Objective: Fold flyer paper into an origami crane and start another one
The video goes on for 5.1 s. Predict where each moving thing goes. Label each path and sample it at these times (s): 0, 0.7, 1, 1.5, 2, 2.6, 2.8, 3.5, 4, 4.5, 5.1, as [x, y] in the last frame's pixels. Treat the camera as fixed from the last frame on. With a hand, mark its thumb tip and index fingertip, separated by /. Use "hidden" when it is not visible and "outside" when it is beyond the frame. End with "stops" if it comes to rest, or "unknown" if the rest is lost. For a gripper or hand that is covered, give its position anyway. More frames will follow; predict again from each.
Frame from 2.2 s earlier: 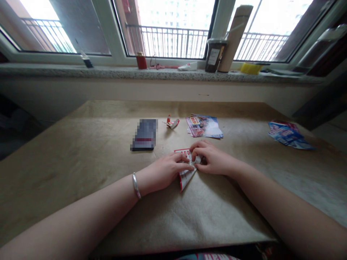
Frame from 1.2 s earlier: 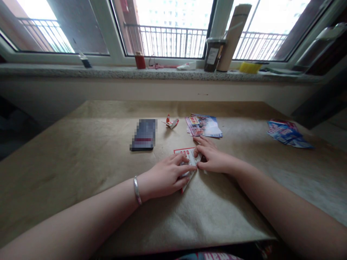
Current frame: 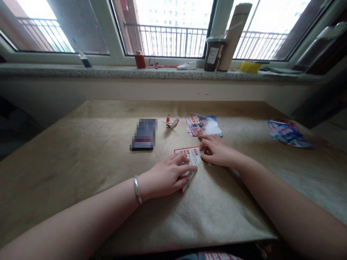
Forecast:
square printed flyer sheet with red border: [189, 161] [189, 161] [189, 161] [190, 161] [190, 161] [190, 161] [189, 161] [189, 162] [188, 161] [187, 152] [186, 151]
left hand: [190, 180]/[198, 170] [190, 179]/[198, 170] [190, 179]/[198, 170] [190, 179]/[198, 170] [190, 179]/[198, 170] [190, 180]/[198, 171] [190, 179]/[198, 170] [190, 179]/[198, 170] [190, 191]/[199, 172] [177, 163]/[186, 165] [182, 167]/[191, 162]
right hand: [203, 155]/[202, 152] [205, 148]/[204, 148] [207, 146]/[205, 147] [209, 145]/[208, 146] [210, 145]/[208, 146] [208, 143]/[209, 144] [208, 143]/[209, 144] [200, 163]/[197, 161] [198, 163]/[195, 162] [200, 161]/[194, 162] [196, 160]/[191, 163]

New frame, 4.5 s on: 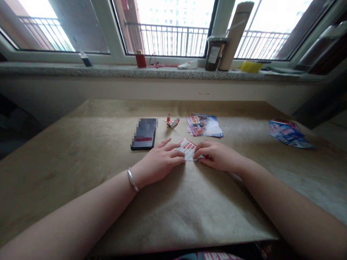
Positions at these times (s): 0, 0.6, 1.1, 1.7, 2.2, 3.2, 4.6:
left hand: [178, 163]/[186, 164] [182, 166]/[192, 161] [181, 163]/[183, 163] [177, 161]/[176, 163] [173, 161]/[174, 164] [164, 160]/[164, 164] [164, 159]/[168, 161]

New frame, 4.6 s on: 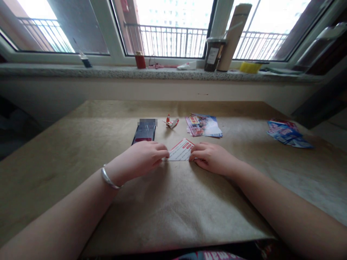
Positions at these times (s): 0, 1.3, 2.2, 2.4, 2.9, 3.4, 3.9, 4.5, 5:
square printed flyer sheet with red border: [184, 151] [184, 151] [186, 151] [186, 151] [186, 151] [185, 154] [183, 164] [186, 164] [186, 164]
left hand: [162, 160]/[166, 161] [161, 162]/[161, 166] [161, 161]/[161, 165] [161, 161]/[161, 165] [169, 160]/[170, 157] [171, 162]/[169, 165] [174, 164]/[181, 155] [170, 160]/[172, 160] [169, 161]/[169, 162]
right hand: [197, 160]/[190, 162] [208, 160]/[205, 166] [221, 159]/[219, 164] [223, 158]/[220, 164] [212, 156]/[210, 157] [201, 157]/[195, 150] [196, 164]/[184, 159] [196, 155]/[189, 152] [195, 159]/[191, 153]

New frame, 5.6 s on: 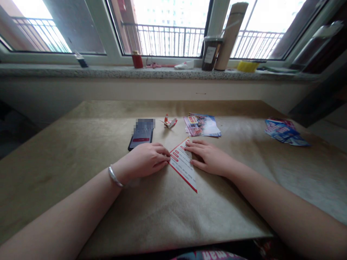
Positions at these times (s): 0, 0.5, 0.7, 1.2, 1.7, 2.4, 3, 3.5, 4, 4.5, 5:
square printed flyer sheet with red border: [184, 162] [185, 163] [186, 163] [185, 157] [183, 151] [188, 147] [186, 147] [185, 151] [186, 152] [184, 150] [186, 155]
left hand: [168, 163]/[172, 162] [171, 165]/[180, 159] [172, 165]/[181, 158] [172, 166]/[181, 156] [171, 165]/[180, 158] [171, 165]/[180, 160] [172, 164]/[177, 160] [173, 168]/[180, 154] [175, 164]/[178, 161] [169, 158]/[174, 157] [173, 166]/[180, 157]
right hand: [191, 162]/[184, 149] [188, 170]/[182, 144] [186, 180]/[180, 146] [190, 171]/[180, 145] [196, 160]/[180, 147] [202, 151]/[198, 126] [197, 158]/[183, 153] [192, 168]/[181, 157] [190, 170]/[181, 159] [192, 176]/[182, 163] [192, 163]/[191, 164]

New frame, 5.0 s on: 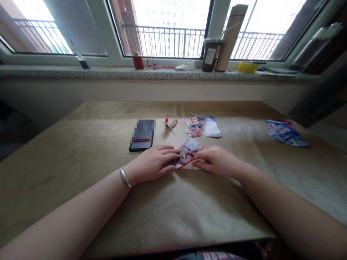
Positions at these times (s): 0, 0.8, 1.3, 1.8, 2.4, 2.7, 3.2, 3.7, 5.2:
square printed flyer sheet with red border: [188, 155] [187, 161] [186, 161] [184, 165] stops
left hand: [174, 167]/[181, 158] [174, 173]/[183, 171] [175, 172]/[185, 169] [172, 168]/[180, 164] [172, 165]/[180, 163] [172, 164]/[177, 164] [171, 164]/[176, 165] [170, 164]/[175, 165] [172, 162]/[176, 161]
right hand: [194, 164]/[192, 164] [192, 156]/[191, 154] [192, 154]/[190, 156] [189, 161]/[185, 160] [189, 161]/[185, 159] [188, 163]/[182, 158] [187, 162]/[179, 155] stops

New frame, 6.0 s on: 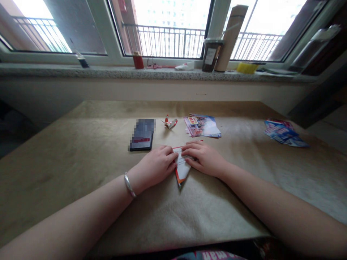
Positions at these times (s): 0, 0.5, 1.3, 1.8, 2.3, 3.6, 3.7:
left hand: [177, 163]/[178, 160] [178, 164]/[179, 159] [178, 165]/[180, 161] [179, 166]/[180, 161] [180, 166]/[182, 160] [180, 168]/[194, 167] [180, 168]/[193, 168]
right hand: [186, 160]/[181, 157] [186, 159]/[184, 159] [189, 161]/[191, 163] [190, 163]/[194, 165] [192, 164]/[190, 162] [196, 160]/[193, 155] [196, 160]/[194, 155]

